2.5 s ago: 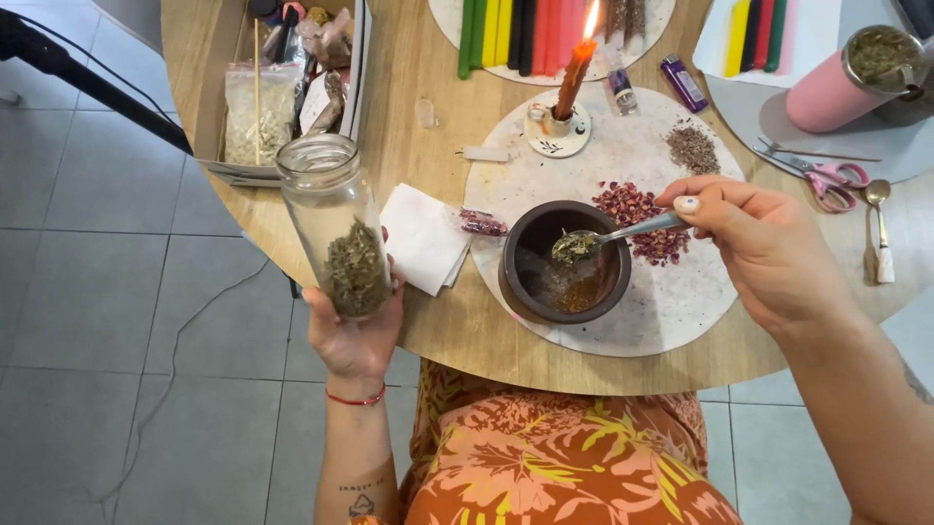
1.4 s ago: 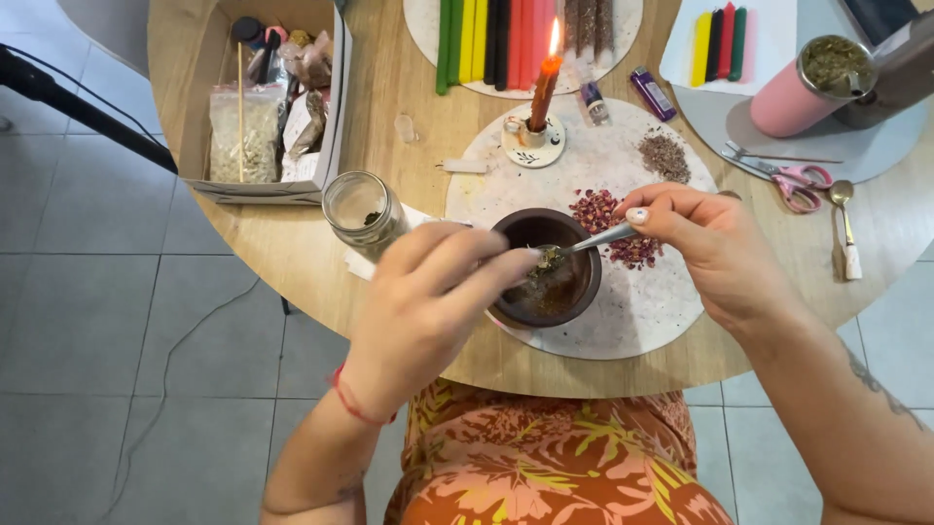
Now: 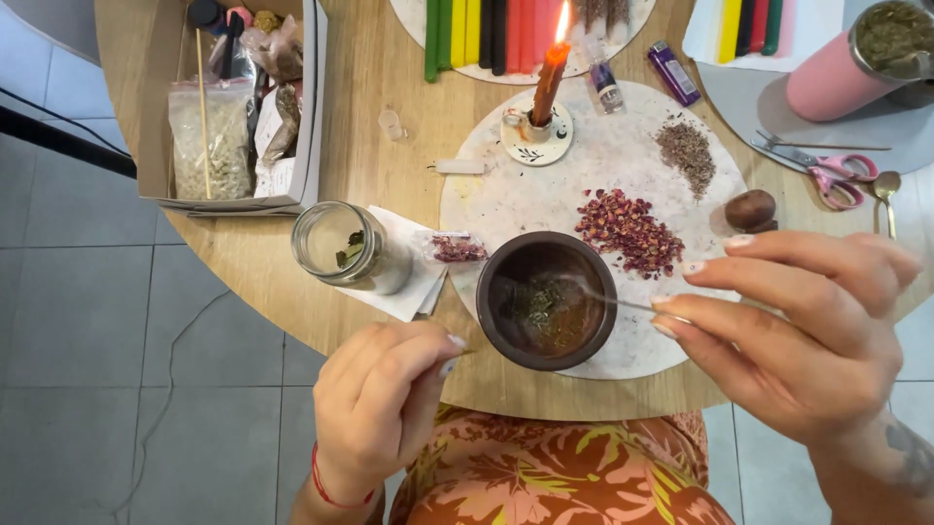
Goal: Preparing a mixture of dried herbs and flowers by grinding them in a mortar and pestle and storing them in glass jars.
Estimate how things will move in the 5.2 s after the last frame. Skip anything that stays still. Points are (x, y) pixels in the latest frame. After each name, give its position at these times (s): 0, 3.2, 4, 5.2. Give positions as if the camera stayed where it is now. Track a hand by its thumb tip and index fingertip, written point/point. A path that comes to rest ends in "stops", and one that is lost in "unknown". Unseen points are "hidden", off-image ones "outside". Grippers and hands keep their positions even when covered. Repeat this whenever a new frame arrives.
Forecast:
glass jar of dried green herbs: (355, 252) (355, 252) (355, 252) (408, 323)
long silver spoon: (620, 303) (788, 323) (762, 286) (561, 302)
left hand: (433, 352)/(450, 347) (490, 313)/(500, 306) (380, 308)/(214, 227) (410, 350)/(342, 289)
right hand: (664, 309)/(673, 305) (912, 366)/(889, 361) (877, 341)/(861, 326) (642, 282)/(639, 251)

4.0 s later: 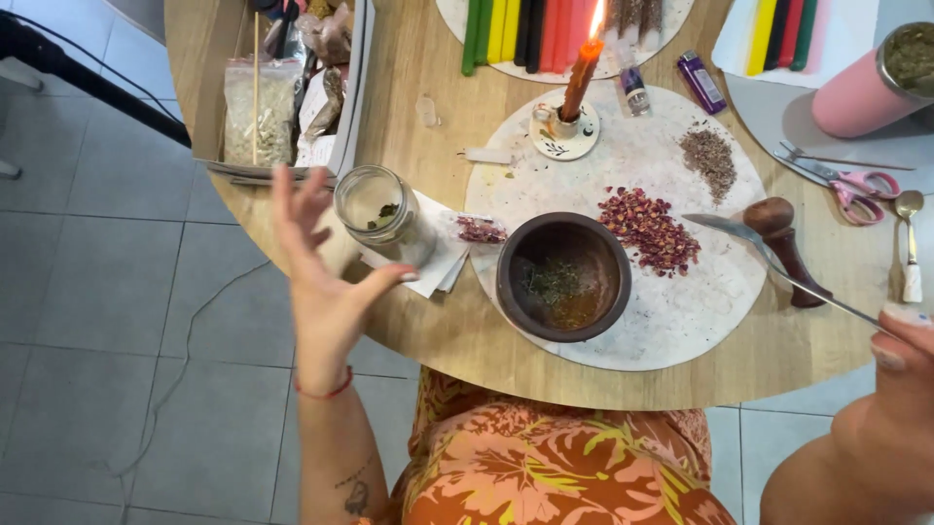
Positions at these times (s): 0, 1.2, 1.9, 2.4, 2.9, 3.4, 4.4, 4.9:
glass jar of dried green herbs: (384, 216) (449, 272) (408, 253) (396, 259) (404, 258) (406, 256) (374, 235) (388, 221)
long silver spoon: (788, 277) (596, 255) (664, 309) (617, 260) (592, 249) (604, 266) (601, 255) (588, 275)
left hand: (417, 260)/(277, 165) (444, 300)/(387, 233) (433, 275)/(363, 215) (424, 283)/(351, 223) (422, 282)/(355, 223) (424, 281)/(358, 222) (436, 240)/(392, 195) (440, 242)/(401, 192)
right hand: (903, 333)/(887, 321) (677, 237)/(677, 208) (738, 316)/(722, 299) (670, 272)/(660, 271) (650, 255)/(644, 240) (660, 258)/(647, 256) (657, 262)/(658, 255) (645, 284)/(631, 281)

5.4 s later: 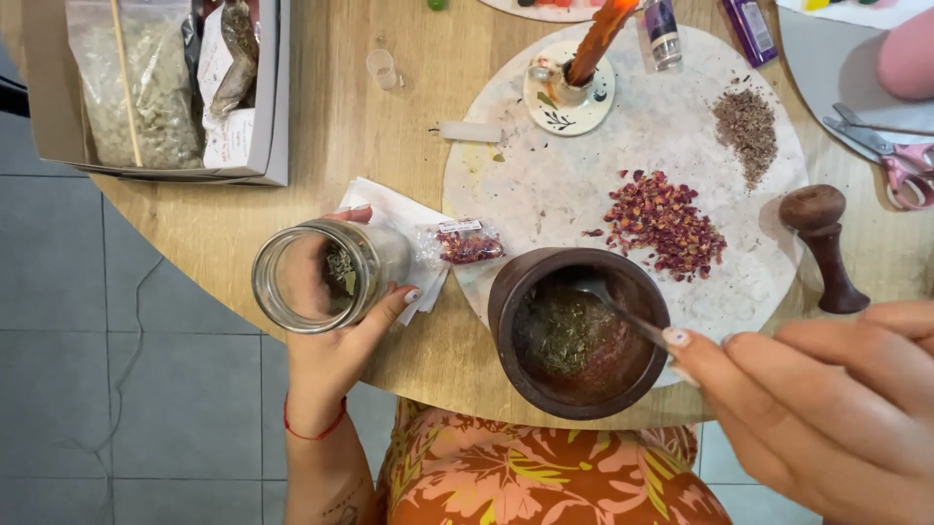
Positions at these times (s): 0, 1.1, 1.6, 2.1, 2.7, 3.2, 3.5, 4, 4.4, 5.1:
glass jar of dried green herbs: (331, 270) (335, 269) (320, 258) (421, 385) (460, 468) outside (480, 523) (479, 486) (483, 469) (484, 456)
long silver spoon: (630, 316) (648, 314) (764, 337) (696, 222) (572, 362) (525, 395) (561, 378) (529, 385) (534, 383) (513, 393)
left hand: (409, 285)/(349, 221) (411, 286)/(349, 225) (398, 299)/(319, 243) (407, 448)/(332, 357) outside/(363, 406) outside/(387, 432) outside/(379, 417) outside/(367, 408) outside/(359, 421) (436, 523)/(377, 396)
right hand: (721, 376)/(694, 348) (732, 365)/(715, 331) (846, 368)/(833, 372) (813, 227)/(783, 199) (630, 371)/(619, 341) (655, 482)/(629, 462) (685, 430)/(685, 407) (580, 465)/(541, 417) (598, 427)/(574, 407) (572, 447)/(534, 427)

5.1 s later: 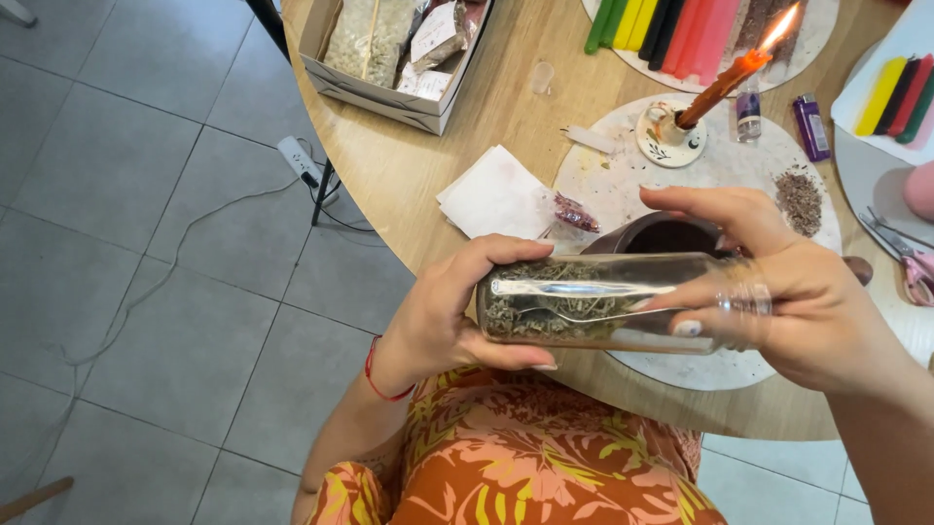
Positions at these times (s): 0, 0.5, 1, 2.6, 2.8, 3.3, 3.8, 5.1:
glass jar of dried green herbs: (622, 302) (612, 274) (595, 264) (487, 195) (485, 184) (521, 172) stops
long silver spoon: (606, 316) (671, 261) (713, 243) (867, 310) (810, 324) (762, 342) stops
dark wooden pestle: (857, 271) (857, 271) (857, 271) (857, 271) (857, 271) (876, 306) (672, 287) hidden
left hand: (550, 367)/(543, 249) (544, 349)/(516, 228) (535, 342)/(501, 223) (518, 252)/(482, 160) (526, 217)/(496, 154) (519, 251)/(461, 205) (692, 351)/(649, 204) (684, 350)/(660, 207)
right hand: (685, 315)/(654, 300) (739, 244)/(723, 257) (782, 225)/(780, 250) (933, 419)/(912, 398) (828, 371)/(823, 363) (855, 333)/(875, 328) (680, 322)/(668, 311) (671, 307)/(649, 285)

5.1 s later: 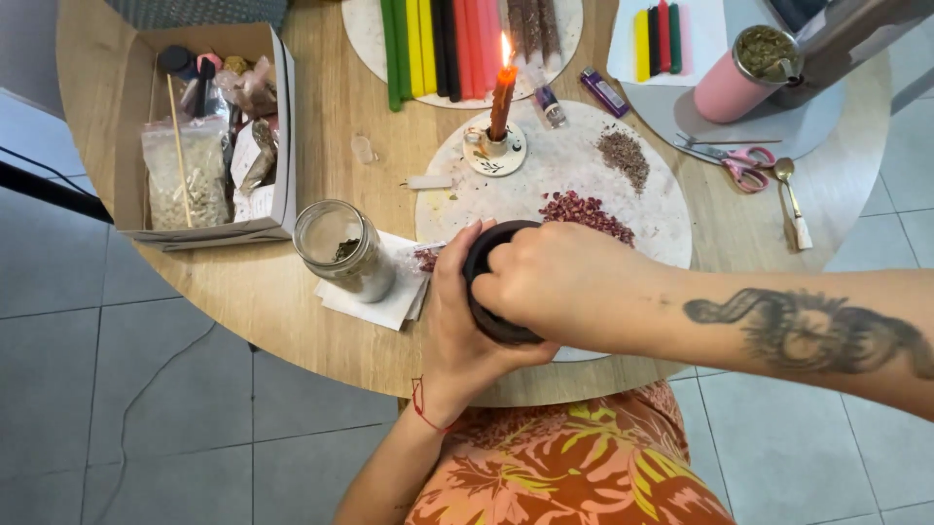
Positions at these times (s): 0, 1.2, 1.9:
right hand: (534, 301)/(507, 292) (530, 299)/(523, 294) (528, 279)/(530, 285)

